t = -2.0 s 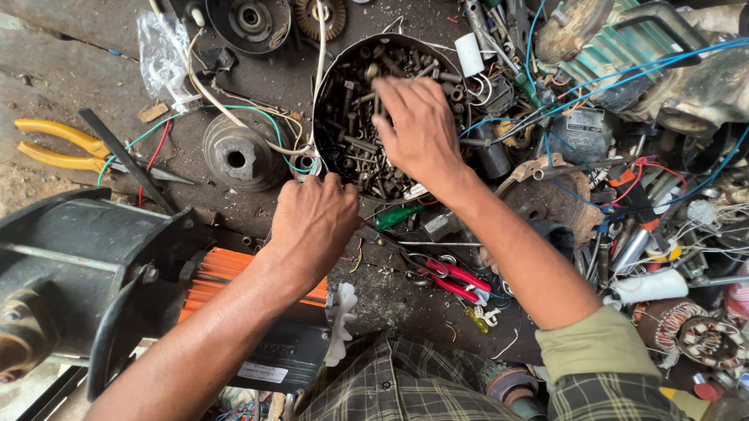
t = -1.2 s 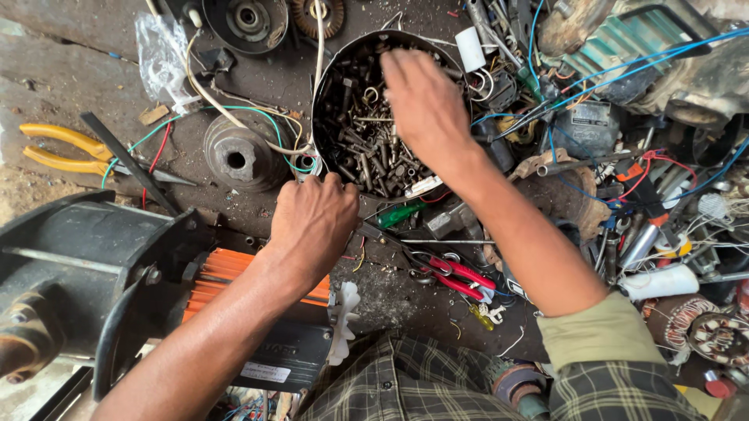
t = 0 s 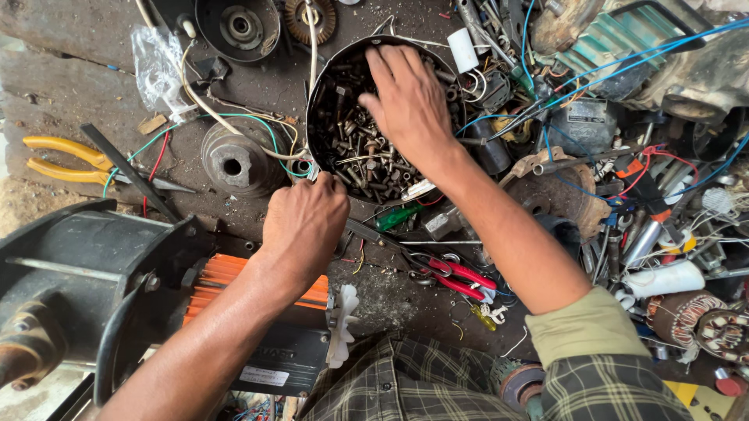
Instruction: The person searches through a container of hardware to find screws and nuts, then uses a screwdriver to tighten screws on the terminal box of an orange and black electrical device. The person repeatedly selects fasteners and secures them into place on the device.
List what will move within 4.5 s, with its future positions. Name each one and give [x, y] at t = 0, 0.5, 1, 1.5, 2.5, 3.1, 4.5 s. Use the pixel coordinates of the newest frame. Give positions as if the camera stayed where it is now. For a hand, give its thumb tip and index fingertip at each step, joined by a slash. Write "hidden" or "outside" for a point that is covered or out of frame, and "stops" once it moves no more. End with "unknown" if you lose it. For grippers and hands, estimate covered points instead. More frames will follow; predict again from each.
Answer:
left hand: [322, 216]/[325, 196] [325, 210]/[329, 192] [322, 213]/[324, 202] [333, 212]/[327, 209] [331, 215]/[330, 205] [332, 213]/[333, 204] [342, 247]/[327, 245]
right hand: [365, 98]/[374, 52] [364, 96]/[377, 86] [389, 142]/[395, 128] [337, 118]/[351, 84] [404, 133]/[397, 115] [360, 155]/[351, 129] [315, 175]/[318, 136]

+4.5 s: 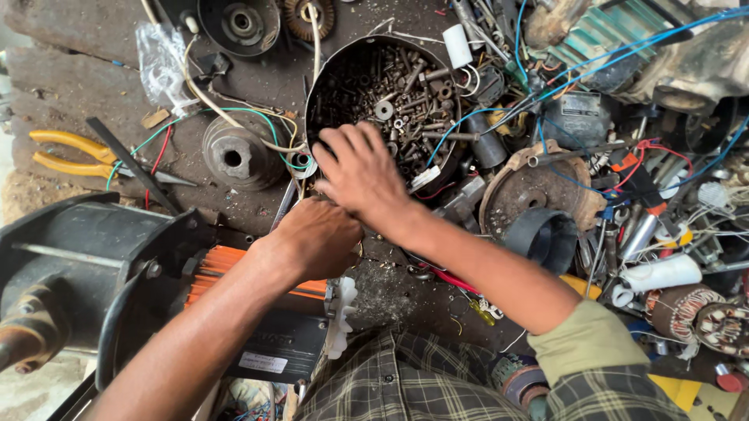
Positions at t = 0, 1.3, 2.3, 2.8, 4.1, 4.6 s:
round metal container of fasteners: [385, 117] [385, 117] [374, 127] stops
left hand: [345, 253]/[330, 251] [331, 218]/[332, 214] [334, 222]/[329, 218] [332, 219]/[335, 212] stops
right hand: [318, 183]/[321, 145] [398, 162]/[393, 143] [362, 116]/[373, 57] [361, 194]/[352, 176] [356, 131]/[354, 103] [370, 179]/[369, 163]

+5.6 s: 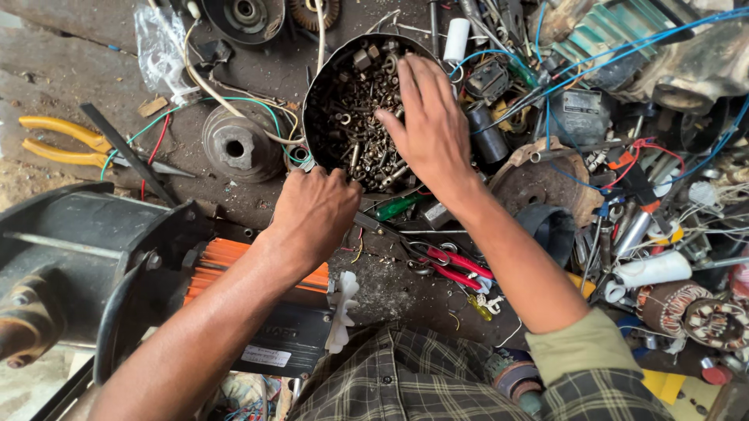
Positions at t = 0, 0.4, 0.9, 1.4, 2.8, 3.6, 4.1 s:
small metal bolt: hidden hidden hidden [361, 156] [362, 168] [359, 171] [359, 173]
right hand: [380, 114]/[401, 63] [376, 137]/[367, 117] [396, 91]/[397, 64] [385, 160]/[371, 153] [356, 101]/[373, 44] [386, 122]/[385, 101] [367, 118]/[371, 109]

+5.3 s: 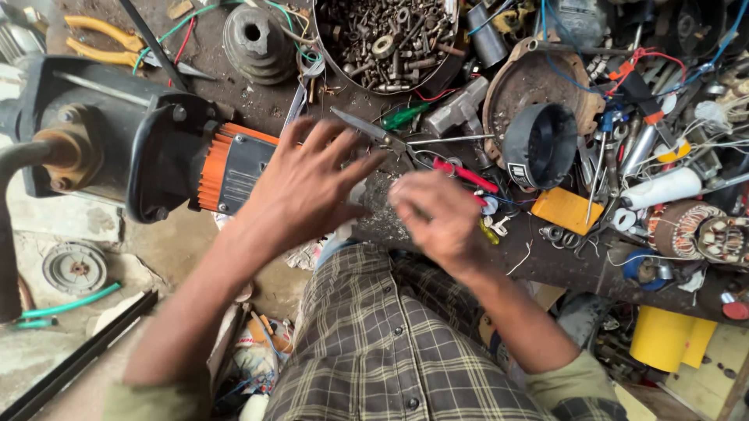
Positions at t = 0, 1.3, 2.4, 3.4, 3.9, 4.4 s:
yellow-handled screwdriver: [488, 233] [488, 233] [488, 233] [488, 233] [488, 233] [494, 210]
left hand: [367, 216]/[381, 152] [343, 233]/[353, 196] [345, 229]/[361, 196] [383, 234]/[350, 228] [368, 209]/[352, 212] [369, 212]/[353, 211]
right hand: [395, 199]/[398, 191] [372, 218]/[366, 213] [368, 230]/[368, 219] [386, 219]/[385, 214] [397, 216]/[379, 217] [490, 216]/[494, 202]

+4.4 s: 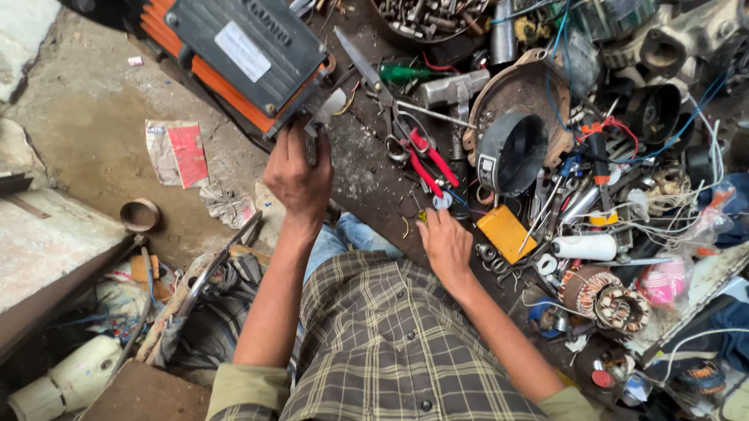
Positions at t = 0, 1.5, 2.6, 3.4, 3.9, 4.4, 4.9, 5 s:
left hand: [317, 130]/[302, 114] [318, 119]/[301, 105] [309, 118]/[296, 100] [311, 115]/[298, 99] [303, 117]/[294, 99] stops
right hand: [418, 223]/[427, 211] [325, 108]/[344, 96] [331, 106]/[337, 97] [330, 102]/[330, 88] [330, 110]/[329, 96] [335, 109]/[336, 96] [340, 107]/[341, 97] [332, 103]/[336, 89]

